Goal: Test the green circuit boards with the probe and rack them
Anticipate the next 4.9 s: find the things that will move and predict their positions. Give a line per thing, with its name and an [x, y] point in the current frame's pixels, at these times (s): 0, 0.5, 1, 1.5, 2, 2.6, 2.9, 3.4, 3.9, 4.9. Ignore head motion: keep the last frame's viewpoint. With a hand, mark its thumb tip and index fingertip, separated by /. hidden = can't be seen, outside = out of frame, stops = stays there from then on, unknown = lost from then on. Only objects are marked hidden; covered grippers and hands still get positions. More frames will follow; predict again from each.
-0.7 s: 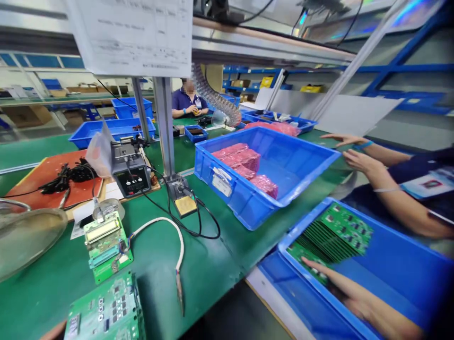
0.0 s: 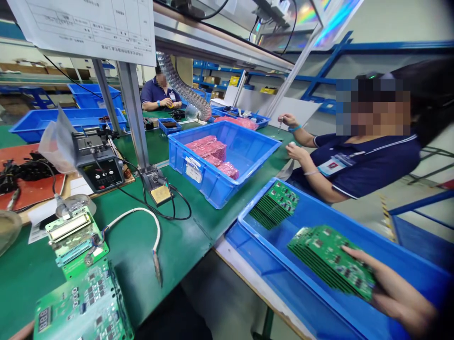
stack of green circuit boards: [331, 262] [168, 299] [79, 319] [90, 315] stops
test probe with white cable: [157, 267] [157, 267] [157, 267] [157, 267] [157, 267] [119, 231] [116, 233] [118, 238] [118, 234] [116, 239]
green circuit board: [335, 254] [184, 283] [90, 305] [105, 300] [95, 303] stops
right hand: [334, 243]/[336, 252] [159, 267]/[158, 256] [55, 301]/[72, 288] [127, 242]/[115, 251] [151, 246]/[166, 229] [102, 234]/[126, 218] [102, 242]/[113, 224] [104, 249]/[110, 227] [106, 247]/[106, 231] [103, 248]/[108, 232]

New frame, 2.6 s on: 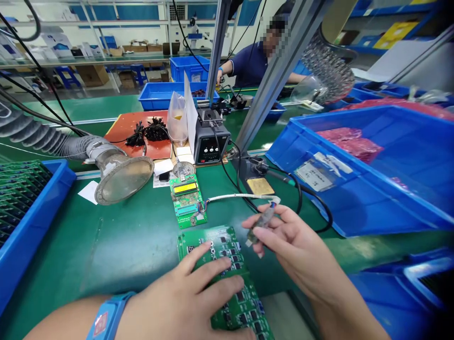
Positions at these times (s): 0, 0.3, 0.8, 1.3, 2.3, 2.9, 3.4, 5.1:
test probe with white cable: [261, 225] [253, 224] [252, 229] [255, 226] [253, 230] [255, 230] [251, 229] hidden
left hand: outside/[266, 323] [232, 319]/[250, 283] [233, 299]/[241, 286] [243, 327]/[244, 272] outside [233, 311]/[226, 300] [236, 313]/[226, 307] [231, 308]/[231, 304]
right hand: [255, 223]/[259, 210] [241, 227]/[246, 211] [239, 233]/[240, 212] [241, 232]/[241, 216] stops

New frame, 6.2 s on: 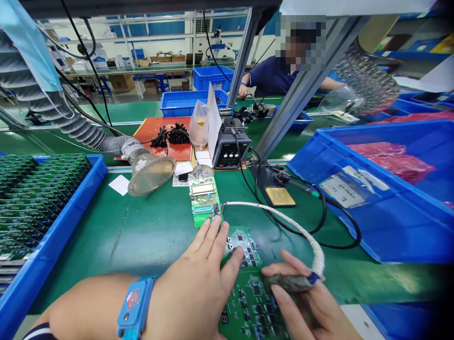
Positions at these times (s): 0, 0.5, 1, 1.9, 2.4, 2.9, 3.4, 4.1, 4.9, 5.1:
test probe with white cable: [291, 281] [290, 282] [290, 282] [262, 226] [260, 225] [261, 226] [259, 226] [260, 226] [262, 228] [275, 235]
left hand: outside/[242, 249] outside/[240, 248] outside/[241, 248] [206, 289]/[215, 264] [241, 320]/[259, 314] outside/[264, 321] [238, 330]/[240, 318] [232, 334]/[231, 309] [240, 336]/[249, 288] [242, 334]/[249, 289]
right hand: [277, 287]/[270, 257] [276, 287]/[272, 260] [278, 286]/[272, 257] [255, 228]/[259, 203] [249, 228]/[251, 204] [250, 230]/[251, 209] [249, 230]/[250, 208] [249, 230]/[250, 210] [250, 229]/[252, 211] [262, 239]/[265, 217]

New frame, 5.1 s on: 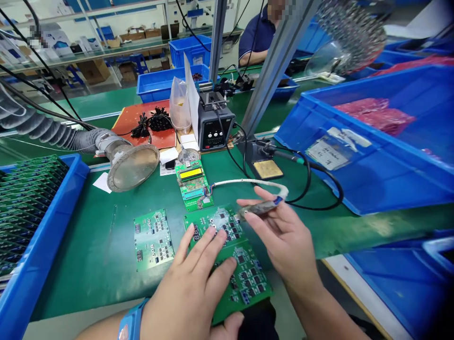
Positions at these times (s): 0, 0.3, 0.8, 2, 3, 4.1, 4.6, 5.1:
test probe with white cable: [260, 208] [274, 240] [267, 246] [267, 247] [269, 246] [245, 205] [243, 204] [241, 203]
green circuit board: [228, 257] [228, 257] [228, 257] [228, 257] [228, 257] [157, 239] [152, 241] [152, 241]
left hand: [234, 304]/[238, 263] [235, 306]/[239, 263] [231, 304]/[238, 265] outside/[224, 229] outside/[220, 231] [160, 266]/[157, 215] [247, 299]/[228, 232] [246, 298]/[229, 232]
right hand: [248, 214]/[250, 193] [263, 246]/[263, 219] [255, 252]/[254, 226] [256, 253]/[254, 227] [258, 250]/[256, 225] [236, 208]/[239, 184] [233, 208]/[234, 187] [233, 208]/[232, 187]

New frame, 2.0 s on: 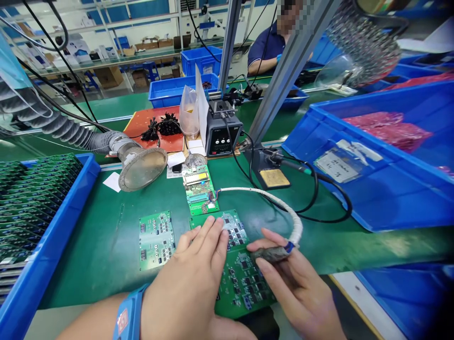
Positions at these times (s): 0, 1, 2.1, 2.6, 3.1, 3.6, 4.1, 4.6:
test probe with white cable: [271, 253] [272, 253] [250, 210] stops
green circuit board: [232, 260] [232, 260] [161, 239] [157, 240] stops
left hand: outside/[228, 234] outside/[224, 235] [162, 266]/[162, 216] [249, 304]/[232, 236] stops
right hand: [260, 259]/[258, 233] [261, 256]/[260, 231] [241, 213]/[244, 190] [237, 213]/[239, 193] [238, 213]/[237, 192] [238, 213]/[238, 197] stops

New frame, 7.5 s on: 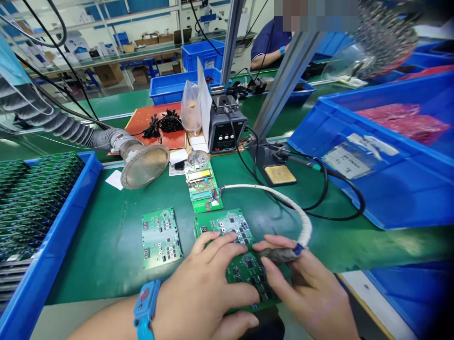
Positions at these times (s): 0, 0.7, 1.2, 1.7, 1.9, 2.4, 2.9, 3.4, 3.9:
test probe with white cable: [278, 254] [276, 252] [277, 253] [277, 253] [277, 253] [276, 252] [259, 209] [253, 209] [255, 209]
green circuit board: [236, 258] [236, 258] [236, 258] [236, 258] [236, 258] [236, 258] [169, 239] [161, 238] [161, 238]
left hand: [261, 324]/[259, 303] [242, 317]/[235, 288] [244, 323]/[237, 279] [271, 317]/[248, 258] [264, 310]/[248, 259] outside/[244, 234] [167, 282]/[172, 216] [177, 244]/[180, 212] [241, 309]/[238, 243]
right hand: [264, 257]/[262, 240] [265, 259]/[262, 235] [266, 258]/[263, 236] [265, 259]/[261, 237] [266, 259]/[262, 239] [266, 257]/[262, 238] [250, 212]/[249, 194] [244, 213]/[243, 196] [243, 212]/[244, 205]

